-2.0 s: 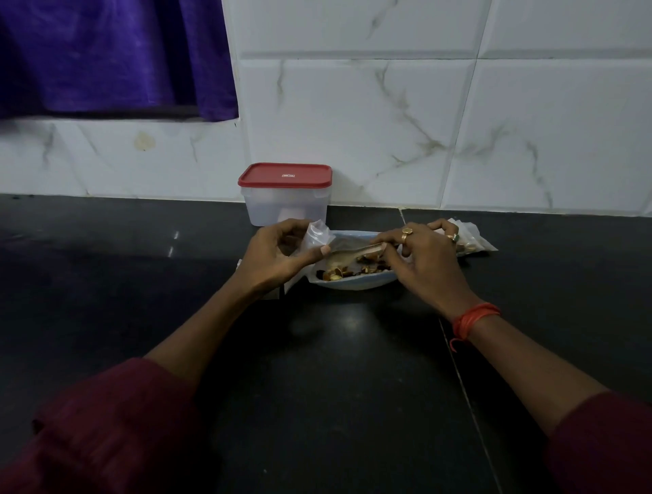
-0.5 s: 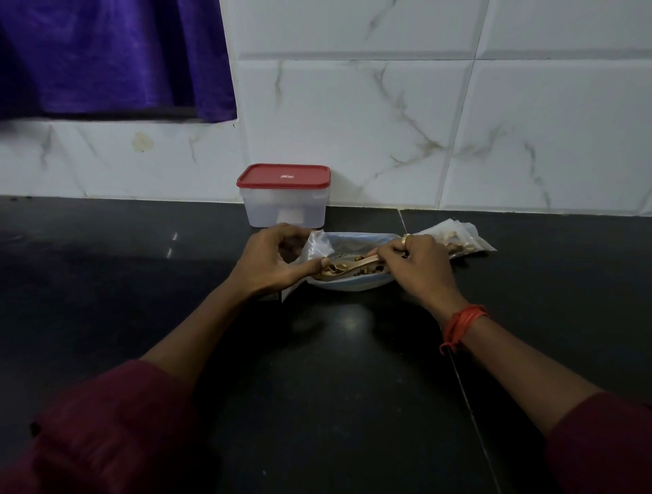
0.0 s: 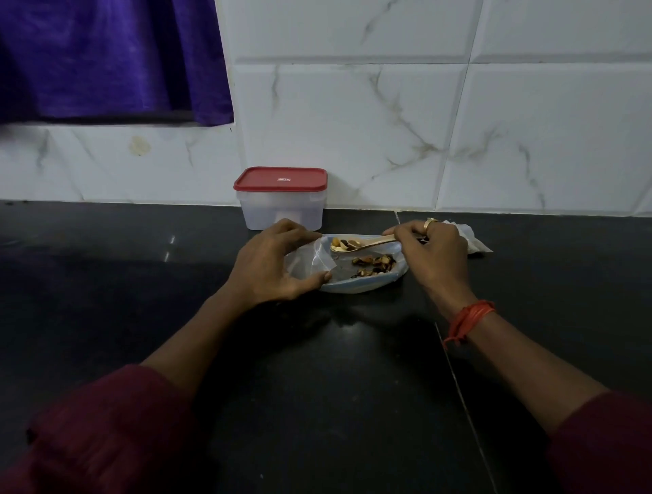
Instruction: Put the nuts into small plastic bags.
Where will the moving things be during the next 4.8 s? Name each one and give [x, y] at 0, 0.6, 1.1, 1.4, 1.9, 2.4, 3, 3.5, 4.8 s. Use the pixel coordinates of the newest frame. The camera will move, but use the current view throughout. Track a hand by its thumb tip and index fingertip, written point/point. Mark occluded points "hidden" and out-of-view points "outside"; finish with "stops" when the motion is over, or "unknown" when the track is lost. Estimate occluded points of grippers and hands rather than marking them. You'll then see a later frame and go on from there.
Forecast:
wooden spoon: [371, 242] [339, 242] [376, 227] [373, 244] [386, 246] [381, 257] [379, 263] [374, 257] [368, 233]
small clear zip bag: [309, 262] [310, 261] [303, 234] [309, 237] [314, 245] [315, 249] [315, 248] [315, 254] [297, 240]
left hand: [329, 273]/[319, 232] [330, 276]/[323, 233] [314, 236]/[310, 215] [319, 245]/[305, 218] [325, 258]/[318, 223] [327, 256]/[321, 227] [329, 257]/[320, 227] [331, 266]/[323, 224] [309, 241]/[306, 221]
right hand: [399, 226]/[385, 227] [367, 246]/[354, 232] [409, 217]/[395, 213] [395, 244]/[386, 241] [406, 234]/[393, 238] [404, 240]/[387, 245] [401, 241]/[388, 249] [402, 240]/[389, 253] [397, 221]/[384, 220]

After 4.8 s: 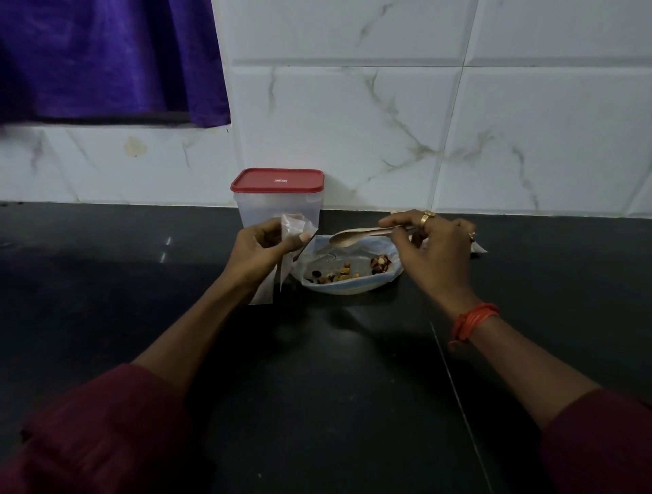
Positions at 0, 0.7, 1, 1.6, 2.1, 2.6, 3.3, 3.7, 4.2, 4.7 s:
wooden spoon: [365, 233] [367, 262] [364, 267] [356, 271] [369, 257] [336, 239] [341, 231] [342, 254] [348, 263] [370, 262]
small clear zip bag: [294, 240] [307, 254] [307, 256] [304, 255] [307, 257] [304, 258] [300, 254] [299, 248] [300, 250] [303, 252]
left hand: [307, 241]/[303, 222] [318, 262]/[316, 232] [317, 264]/[314, 234] [312, 262]/[310, 237] [317, 266]/[315, 234] [319, 264]/[316, 234] [313, 258]/[315, 234] [307, 247]/[306, 230] [309, 248]/[309, 229] [313, 252]/[312, 232]
right hand: [393, 222]/[381, 220] [392, 238]/[376, 245] [382, 244]/[370, 259] [377, 250]/[362, 268] [400, 237]/[387, 263] [359, 242]/[346, 232] [378, 228]/[356, 223] [365, 248]/[345, 244] [378, 245]/[358, 251] [397, 237]/[378, 246]

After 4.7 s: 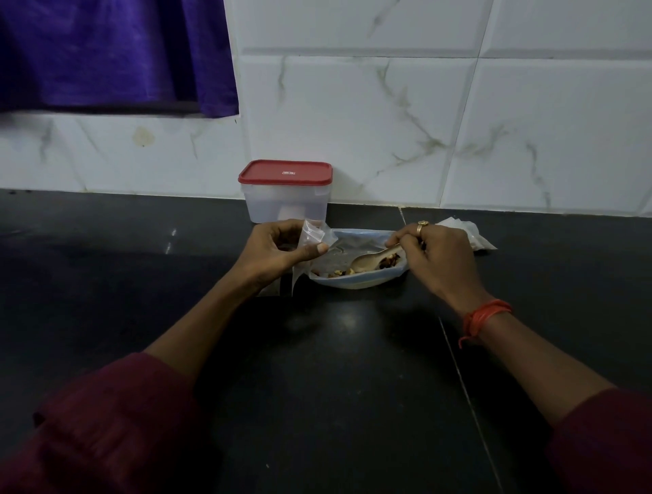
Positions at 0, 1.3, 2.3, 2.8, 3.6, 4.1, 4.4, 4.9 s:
wooden spoon: [379, 257] [362, 256] [345, 225] [355, 244] [345, 261] [364, 255] [384, 257] [367, 266]
small clear zip bag: [311, 245] [308, 244] [312, 248] [302, 235] [304, 244] stops
left hand: [322, 245]/[321, 225] [318, 243]/[317, 224] [325, 250]/[321, 225] [311, 224]/[305, 209] [307, 247]/[314, 233] [313, 242]/[317, 225] stops
right hand: [406, 232]/[387, 240] [394, 252]/[373, 253] [378, 232]/[360, 216] [380, 244]/[359, 235] [377, 250]/[351, 250] [390, 240]/[369, 245] [408, 235]/[389, 243] [390, 244]/[374, 259]

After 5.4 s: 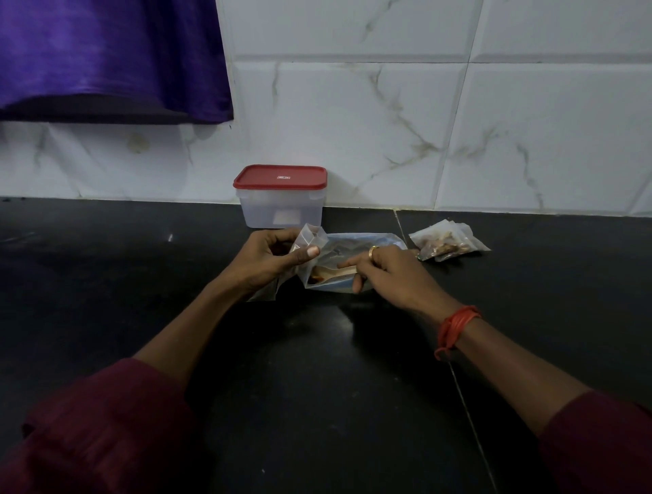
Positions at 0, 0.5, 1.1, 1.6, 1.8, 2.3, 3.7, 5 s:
wooden spoon: [342, 273] [345, 268] [354, 232] [340, 224] [374, 233] [389, 257] [371, 244] [361, 216]
left hand: [312, 249]/[317, 233] [311, 246]/[311, 225] [319, 254]/[316, 229] [314, 247]/[313, 229] [315, 247]/[313, 225] [316, 256]/[317, 233] [321, 264]/[317, 232] [316, 243]/[316, 223]
right hand: [359, 260]/[348, 281] [367, 254]/[346, 268] [389, 225]/[365, 224] [369, 232]/[353, 214] [401, 224]/[378, 223] [411, 232]/[392, 245] [402, 233]/[381, 240] [398, 221]/[376, 207]

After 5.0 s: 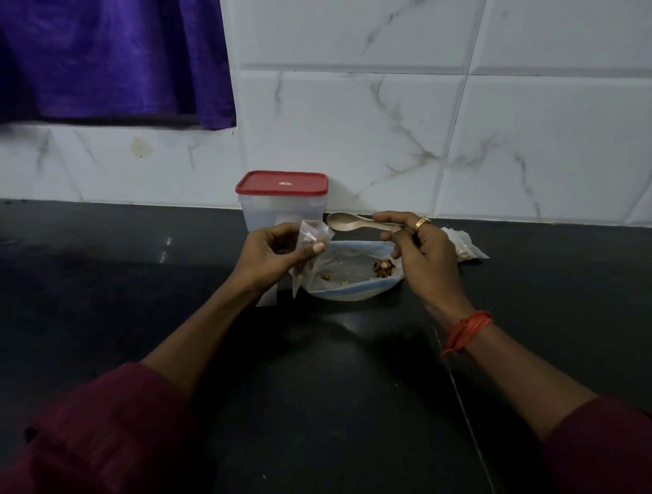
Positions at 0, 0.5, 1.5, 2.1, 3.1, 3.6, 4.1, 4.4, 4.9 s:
wooden spoon: [363, 223] [352, 270] hidden hidden hidden hidden hidden hidden hidden
small clear zip bag: [309, 251] [302, 240] [335, 257] [352, 266] [361, 267] [364, 265] [362, 256] [367, 264] [364, 266]
left hand: [318, 249]/[317, 230] [295, 215]/[312, 219] [312, 226]/[339, 232] [331, 228]/[363, 228] [368, 287]/[371, 276] [375, 282]/[370, 263] [369, 284]/[365, 254] [367, 283]/[367, 259] [371, 279]/[365, 259]
right hand: [399, 229]/[378, 214] [372, 264]/[356, 258] [349, 289]/[357, 290] [368, 242]/[364, 247] [377, 245]/[374, 242] [383, 238]/[380, 239] [370, 252]/[369, 250] [375, 248]/[369, 237] [375, 241]/[371, 238]

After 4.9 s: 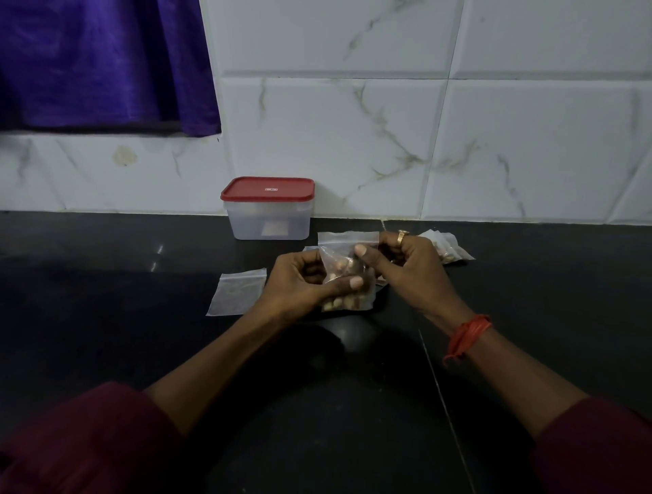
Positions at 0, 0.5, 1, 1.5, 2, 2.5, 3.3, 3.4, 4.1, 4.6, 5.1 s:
small clear zip bag: [347, 271] [349, 273] [349, 281] [344, 285] [344, 285] [344, 286] [336, 276] [337, 277] [331, 270] [343, 285] [343, 280]
left hand: [354, 284]/[349, 263] [347, 271]/[347, 256] [337, 257]/[337, 250] [340, 259]/[341, 253] [343, 260]/[343, 259] [341, 258]/[344, 258] [330, 249]/[332, 248] [329, 250]/[332, 248] [318, 243]/[321, 241] [340, 259]/[341, 254] [337, 246]/[342, 248]
right hand: [357, 246]/[354, 242] [360, 247]/[357, 245] [352, 257]/[352, 252] [349, 255]/[348, 251] [349, 261]/[350, 257] [347, 259]/[348, 259] [353, 261]/[352, 255] [353, 259]/[355, 259] [356, 260]/[367, 270] [351, 257]/[350, 249] [347, 249]/[348, 246]

